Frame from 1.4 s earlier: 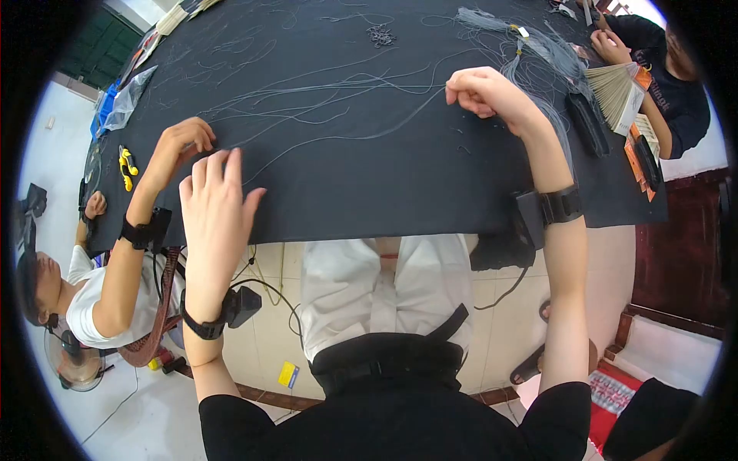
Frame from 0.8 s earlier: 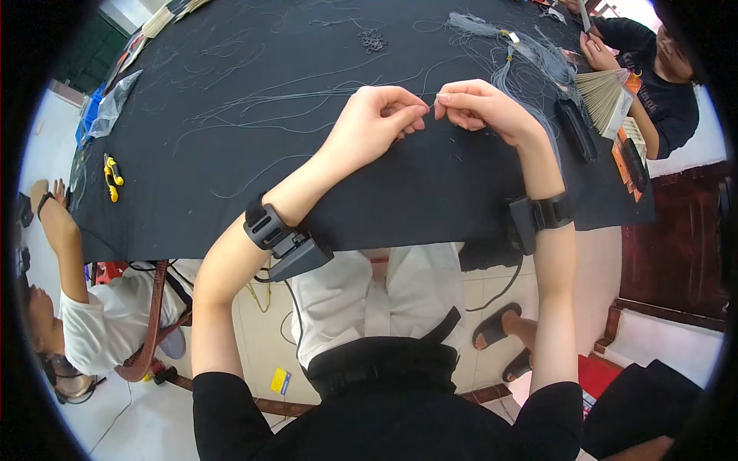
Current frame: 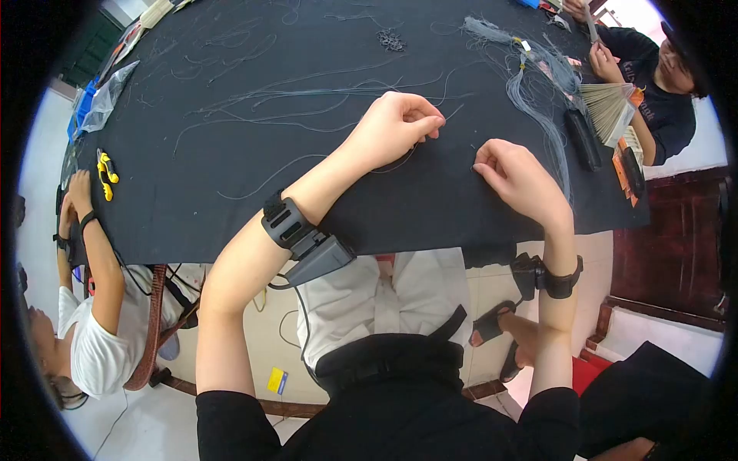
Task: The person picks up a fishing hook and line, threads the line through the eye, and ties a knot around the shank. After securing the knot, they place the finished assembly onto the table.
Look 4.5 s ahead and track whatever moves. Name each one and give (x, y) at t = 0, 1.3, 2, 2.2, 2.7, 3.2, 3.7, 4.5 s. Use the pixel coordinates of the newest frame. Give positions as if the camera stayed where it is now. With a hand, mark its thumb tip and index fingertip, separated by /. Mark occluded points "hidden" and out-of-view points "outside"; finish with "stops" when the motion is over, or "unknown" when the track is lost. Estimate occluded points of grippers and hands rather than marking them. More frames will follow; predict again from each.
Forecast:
thin gray fishing line: (327, 157) (365, 165) (360, 166) (362, 166) (365, 162) (367, 160) (313, 154) (364, 169)
small dark fishing hook: (474, 167) (436, 105) stops
left hand: (442, 121)/(441, 122) (434, 103)/(434, 110) (429, 100)/(430, 110) (435, 105)/(432, 112) (434, 111)/(426, 114) (428, 104)/(424, 109) stops
right hand: (480, 167)/(486, 163) (445, 103)/(439, 104) (440, 108)/(437, 107) stops

